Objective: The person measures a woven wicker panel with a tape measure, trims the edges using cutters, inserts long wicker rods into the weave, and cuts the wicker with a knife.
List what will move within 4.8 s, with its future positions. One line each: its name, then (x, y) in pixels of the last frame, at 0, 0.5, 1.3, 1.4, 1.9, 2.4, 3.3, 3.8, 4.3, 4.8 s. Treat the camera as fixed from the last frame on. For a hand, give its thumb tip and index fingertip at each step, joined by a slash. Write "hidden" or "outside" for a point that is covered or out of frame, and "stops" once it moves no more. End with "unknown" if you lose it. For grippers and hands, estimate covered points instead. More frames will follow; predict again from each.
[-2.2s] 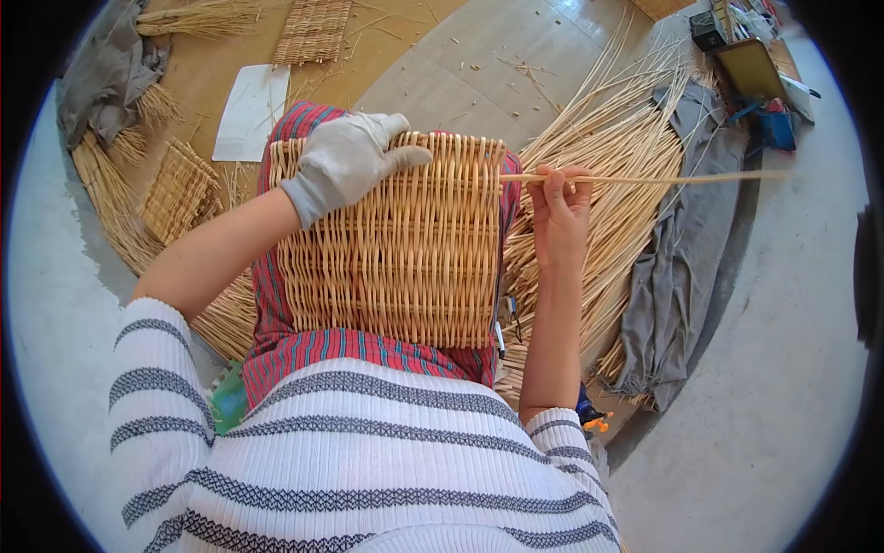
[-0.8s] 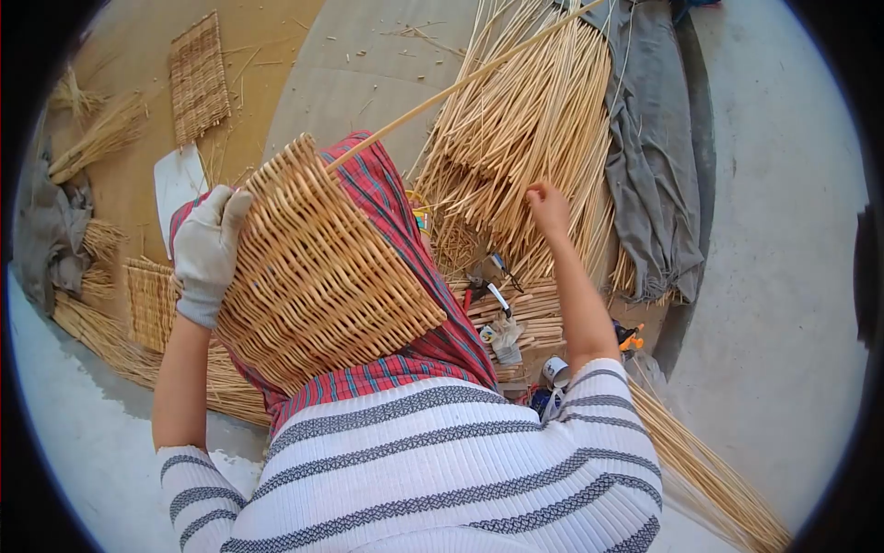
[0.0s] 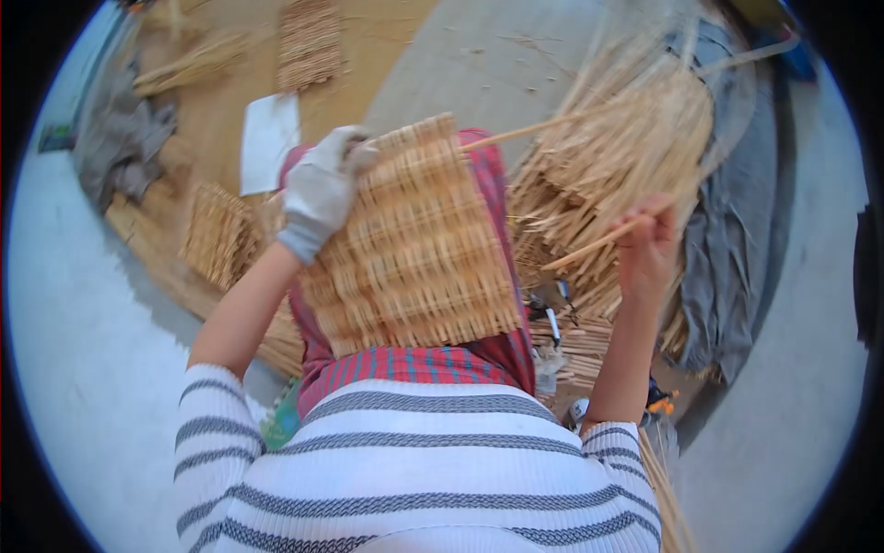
long wicker rod: (615, 105) (622, 104) (559, 103) (560, 100) (574, 105) (569, 101) (573, 113) (574, 118) (563, 99) (584, 100)
long wicker rod: (677, 191) (653, 134) (562, 137) (562, 135) (583, 135) (585, 132) (584, 143) (593, 146) (574, 127) (591, 133)
long wicker rod: hidden hidden hidden hidden hidden hidden hidden hidden (585, 85) (649, 136)
left hand: (378, 154)/(364, 138) (395, 185)/(360, 130) (388, 177)/(363, 132) (388, 191)/(363, 141) (377, 198)/(361, 158) (383, 195)/(370, 154) (378, 194)/(365, 154) (375, 193)/(362, 152) (367, 203)/(349, 164) (371, 199)/(360, 161)
right hand: (635, 210)/(634, 202) (570, 151)/(571, 151) (516, 209)/(510, 204) (521, 243)/(517, 241) (598, 223)/(624, 219) (555, 215)/(582, 200) (561, 210)/(565, 197) (526, 192)/(529, 182) (535, 165)/(532, 163) (602, 207)/(589, 194)

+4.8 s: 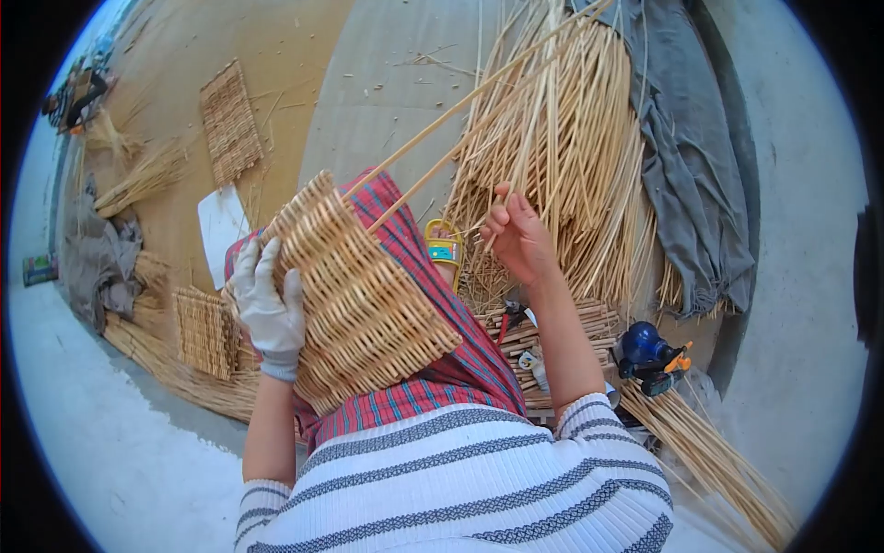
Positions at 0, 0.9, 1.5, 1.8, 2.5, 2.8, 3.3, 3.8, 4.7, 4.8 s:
woven wicker panel: (345, 294) (362, 318) (362, 318) (362, 318) (362, 318) (362, 318) (362, 318) (339, 296) stops
long wicker rod: (470, 97) (438, 126) (438, 126) (438, 126) (438, 126) (438, 126) (438, 126) (509, 92) (514, 107) (510, 110)
long wicker rod: (481, 127) (465, 157) (465, 157) (465, 157) (465, 157) (465, 157) (465, 157) (522, 113) (524, 127) (521, 132)
long wicker rod: (536, 104) (276, 307) (313, 265) (331, 238) (381, 255) (378, 263) (575, 234) (570, 171) (539, 180) (530, 181)
red-handled cutters: (507, 321) (509, 312) (510, 307) (536, 312) (517, 311) (513, 326) hidden hidden hidden hidden
left hand: (291, 271)/(270, 241) (362, 358)/(380, 282) (343, 276)/(363, 250) (389, 257)/(405, 238) (430, 267)/(434, 243) (415, 303)/(433, 267) (378, 314)/(379, 296) (335, 297)/(283, 244) stops
right hand: (516, 196)/(497, 188) (470, 332)/(455, 338) (502, 326)/(529, 299) (523, 335)/(536, 302) (507, 330)/(524, 310) (504, 331)/(516, 318) (548, 249)/(528, 253) (566, 168)/(551, 172) (463, 239)/(467, 231) (457, 239)/(465, 232)

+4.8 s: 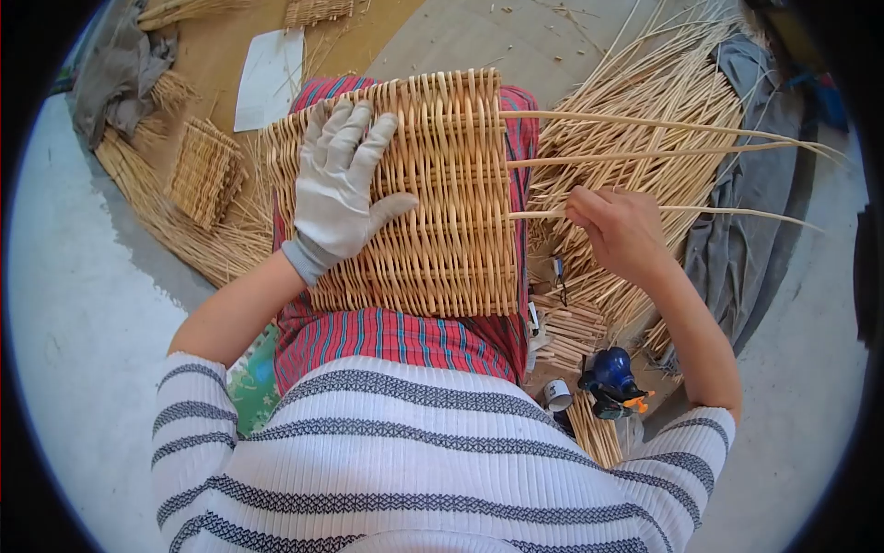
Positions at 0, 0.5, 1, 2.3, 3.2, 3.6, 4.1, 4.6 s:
woven wicker panel: (401, 196) (398, 201) (394, 201) (387, 192) (381, 196) (382, 188) (372, 167) (365, 145)
long wicker rod: (656, 123) (643, 92) (622, 85) (657, 94) (661, 103) (657, 101) (536, 27) (513, 0)
long wicker rod: (666, 153) (637, 128) (629, 118) (663, 124) (665, 136) (661, 131) (556, 63) (540, 27)
long wicker rod: (666, 209) (697, 209) (693, 194) (674, 197) (671, 209) (670, 209) (628, 121) (609, 75)
long wicker rod: hidden hidden hidden (695, 276) (673, 271) (651, 311) (705, 206) (700, 156)
left hand: (415, 201)/(391, 116) (392, 195)/(364, 125) (374, 186)/(358, 136) (416, 251)/(399, 173) (420, 242)/(406, 177) (405, 238)/(395, 178) (418, 295)/(430, 214) (421, 258)/(419, 174)
right hand: (569, 212)/(581, 210) (515, 207)/(517, 202) (596, 210)/(609, 203) (590, 251)/(597, 249) (538, 264)/(539, 259) (482, 255)/(499, 256) (518, 245)/(520, 240) (563, 188)/(572, 186)

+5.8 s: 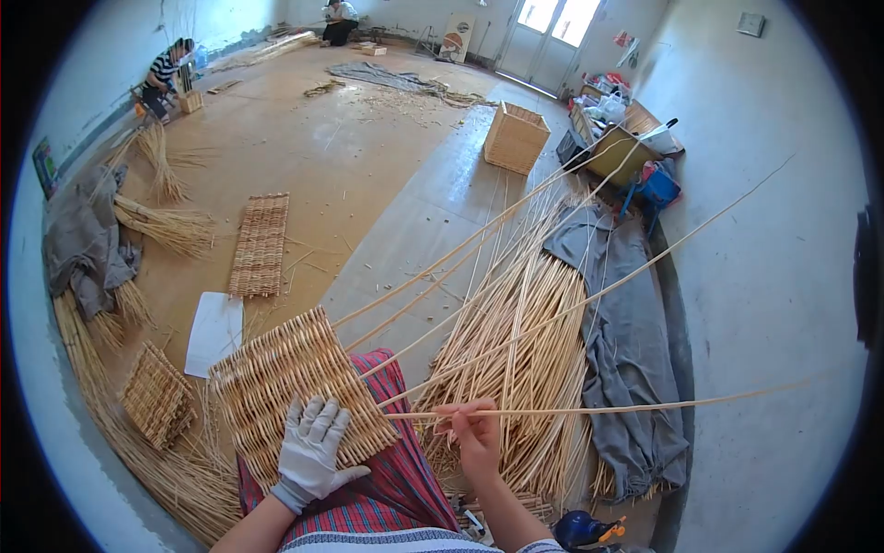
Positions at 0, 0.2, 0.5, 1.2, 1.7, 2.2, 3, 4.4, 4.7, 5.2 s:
woven wicker panel: (297, 394) (294, 401) (296, 400) (296, 396) (294, 396) (295, 399) hidden (304, 399) (302, 405) (317, 384)
long wicker rod: (463, 246) (442, 258) (408, 278) (413, 274) (407, 280) hidden hidden (396, 293) (436, 278) (380, 322)
long wicker rod: (470, 256) (450, 269) (418, 290) (423, 287) (419, 292) (426, 292) hidden (412, 306) (422, 305) (394, 331)
long wicker rod: (483, 290) (473, 295) (456, 303) (453, 307) (448, 315) (449, 319) hidden (437, 333) (445, 331) (415, 359)
long wicker rod: (594, 297) (548, 315) (505, 338) (498, 346) (483, 357) (489, 356) hidden (481, 368) (480, 368) (441, 385)
long wicker rod: (622, 409) (598, 406) (547, 382) (509, 367) (511, 370) (504, 378) (520, 372) (485, 396) (510, 398) (537, 429)
left hand: (366, 473)/(340, 413) (380, 462)/(340, 407) (382, 456)/(339, 388) stops
right hand: (451, 418)/(459, 413) (454, 411)/(457, 411) (452, 406)/(456, 404) (426, 443)/(415, 435) (436, 415)/(427, 413) (414, 425)/(405, 423) (405, 425)/(410, 417) (406, 438)/(402, 434) (406, 427)/(420, 428) (452, 493)/(451, 489)

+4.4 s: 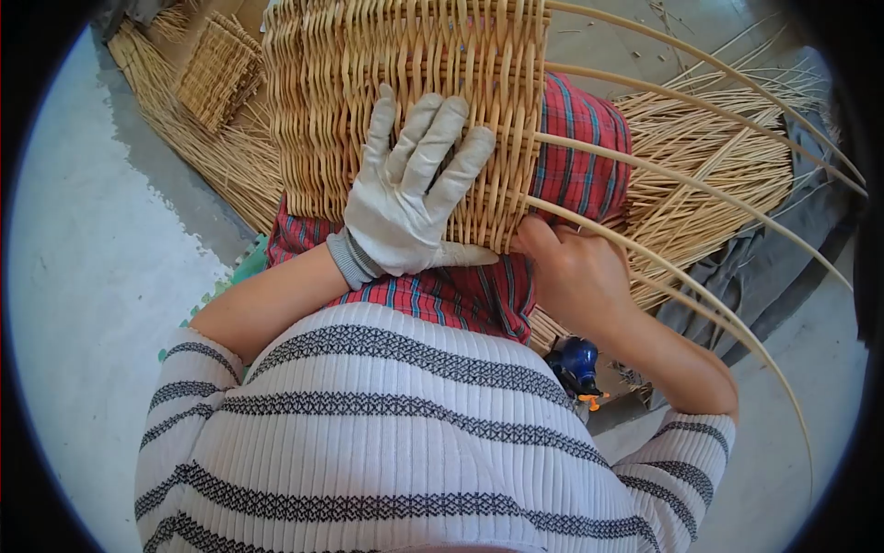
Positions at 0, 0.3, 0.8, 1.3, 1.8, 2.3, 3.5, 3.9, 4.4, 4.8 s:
woven wicker panel: (403, 104) (394, 119) (426, 106) (439, 188) (431, 217) (414, 194) (368, 221) (370, 210) stops
long wicker rod: (704, 58) (780, 107) (596, 19) outside outside hidden hidden hidden hidden hidden
long wicker rod: (711, 105) (716, 96) (606, 43) outside outside hidden hidden outside stops
long wicker rod: (711, 189) (716, 171) (611, 109) (656, 37) outside hidden hidden hidden hidden hidden
long wicker rod: (704, 294) (696, 267) (633, 218) (685, 189) (766, 103) hidden hidden hidden hidden hidden
long wicker rod: (663, 288) (676, 308) (657, 349) (687, 309) (804, 241) (810, 83) (809, 89) hidden hidden hidden
dark-handled knife: hidden hidden hidden (523, 277) (522, 274) (556, 288) outside outside outside hidden
left hand: (485, 262)/(487, 131) (487, 257)/(484, 134) (486, 266)/(537, 234) (547, 248)/(591, 219) (607, 205)/(619, 172) (608, 133)/(593, 94) (548, 158)/(559, 123) unknown
right hand: (534, 253)/(531, 246) (545, 240)/(561, 249) (529, 301)/(531, 296) (511, 282)/(515, 280) (521, 270)/(520, 270) (545, 297)/(536, 299) outside outside outside unknown

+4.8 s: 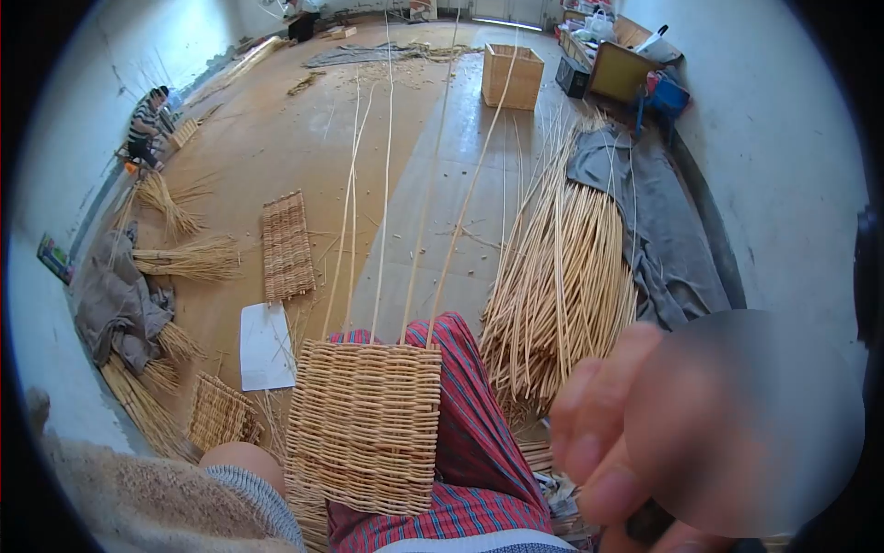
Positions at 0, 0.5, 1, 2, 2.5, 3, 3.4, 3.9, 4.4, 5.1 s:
woven wicker panel: (365, 426) (365, 426) (365, 426) (358, 405) (368, 414) (369, 410) (370, 411) (372, 407) (371, 397) (371, 395)
long wicker rod: (345, 210) (345, 210) (345, 210) (333, 232) (334, 274) (329, 282) (329, 286) (333, 288) (332, 291) (329, 296)
long wicker rod: (355, 214) (355, 214) (355, 214) (350, 232) (352, 273) (348, 283) (349, 286) (352, 286) (350, 293) (348, 296)
long wicker rod: (387, 187) (387, 187) (387, 187) (380, 232) (382, 267) (379, 276) (379, 278) (382, 277) (381, 280) (381, 285)
long wicker rod: (432, 180) (432, 180) (432, 180) (428, 202) (429, 242) (425, 255) (426, 255) (429, 256) (427, 265) (425, 277)
long wicker rod: (474, 180) (474, 180) (474, 180) (468, 198) (465, 234) (465, 241) (465, 241) (467, 241) (467, 250) (470, 255)
dark-handled knife: (649, 523) hidden hidden (400, 447) (487, 395) (483, 393) (481, 394) (486, 392) (476, 383) (475, 378)
left hand: (404, 406)/(380, 353) (414, 409)/(396, 348) (398, 413)/(348, 340) (428, 351)/(411, 313) (415, 360)/(419, 329) (417, 367)/(421, 329) (423, 366)/(423, 326) (426, 375)/(428, 323) (423, 371)/(429, 317) (429, 368)/(432, 319)
right hand: outside (687, 519)/(740, 519) unknown

